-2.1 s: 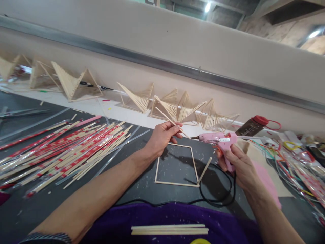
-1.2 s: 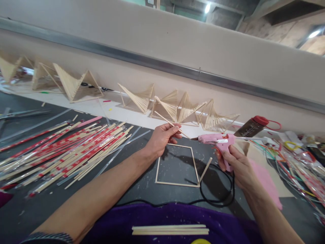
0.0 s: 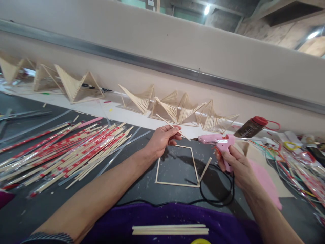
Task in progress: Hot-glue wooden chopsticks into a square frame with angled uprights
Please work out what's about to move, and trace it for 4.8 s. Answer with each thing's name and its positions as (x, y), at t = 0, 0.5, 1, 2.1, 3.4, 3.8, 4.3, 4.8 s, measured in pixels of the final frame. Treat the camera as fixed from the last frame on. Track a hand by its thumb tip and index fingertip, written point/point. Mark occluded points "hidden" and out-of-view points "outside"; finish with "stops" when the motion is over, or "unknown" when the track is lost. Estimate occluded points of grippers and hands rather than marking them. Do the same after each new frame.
pink hot glue gun: (221, 142) (240, 136) (249, 156) (249, 155) (245, 164) stops
single wooden chopstick: (173, 127) (174, 126) (166, 115) (169, 122) (181, 129) (172, 132) (169, 132) (169, 132)
left hand: (180, 129)/(181, 129) (177, 129)/(180, 127) (174, 121)/(176, 119) (178, 129)/(179, 127) (155, 141)/(159, 141) (159, 142)/(164, 143) (159, 144)/(163, 144) (159, 145)/(164, 145)
right hand: (222, 152)/(218, 154) (241, 145)/(241, 149) (250, 159)/(249, 162) (254, 171)/(249, 158) (179, 127)/(182, 128) (170, 133)/(173, 134) (167, 135)/(170, 136) (165, 137)/(168, 137)

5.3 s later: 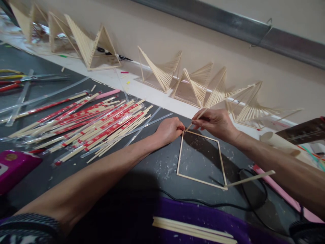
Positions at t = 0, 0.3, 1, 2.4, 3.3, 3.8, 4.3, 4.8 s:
right hand: (192, 123)/(193, 124) (192, 123)/(193, 124) (192, 124)/(194, 124) (243, 179)/(238, 172) (229, 188)/(228, 182) (228, 188)/(226, 182) (228, 188)/(226, 182) (240, 200)/(237, 201)

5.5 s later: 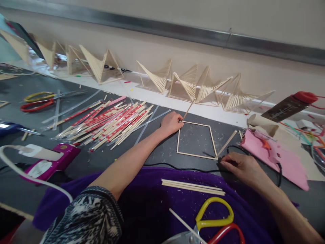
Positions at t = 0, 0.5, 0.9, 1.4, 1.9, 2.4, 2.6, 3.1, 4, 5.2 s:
right hand: (223, 162)/(222, 166) (224, 161)/(224, 164) (223, 161)/(223, 164) (223, 161)/(221, 158) (220, 160)/(219, 156) (220, 159)/(218, 157) (223, 160)/(221, 158) (212, 125)/(211, 125) (182, 122)/(181, 123) (182, 123)/(180, 119)

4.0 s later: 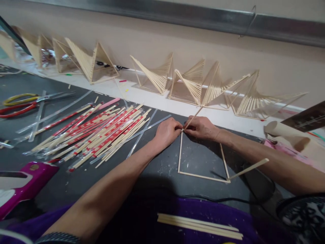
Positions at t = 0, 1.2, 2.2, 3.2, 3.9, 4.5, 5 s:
single wooden chopstick: (193, 117) (193, 117) (194, 119) (193, 118) (193, 118) (193, 120) (198, 128)
right hand: (186, 131)/(184, 130) (186, 132)/(183, 127) (186, 130)/(183, 131) (206, 132)/(203, 130) (206, 135)/(206, 135) stops

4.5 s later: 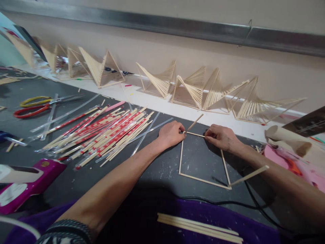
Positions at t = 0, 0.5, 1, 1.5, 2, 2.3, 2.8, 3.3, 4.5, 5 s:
single wooden chopstick: (194, 123) (198, 130) (200, 135) (198, 124) (190, 116) (189, 116) (193, 118) (194, 121) stops
right hand: (207, 137)/(207, 138) (207, 137)/(207, 138) (208, 137)/(207, 138) (207, 137)/(207, 138) (207, 137)/(206, 138) (204, 136)/(204, 136) (193, 133)/(193, 133) (191, 132)/(189, 132) (190, 134)/(186, 130) (190, 133)/(185, 130)

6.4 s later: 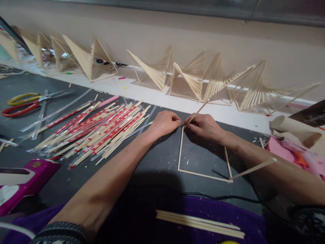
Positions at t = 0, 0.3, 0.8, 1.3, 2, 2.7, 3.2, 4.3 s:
single wooden chopstick: (197, 112) (197, 114) (195, 110) (193, 112) (186, 109) (190, 108) stops

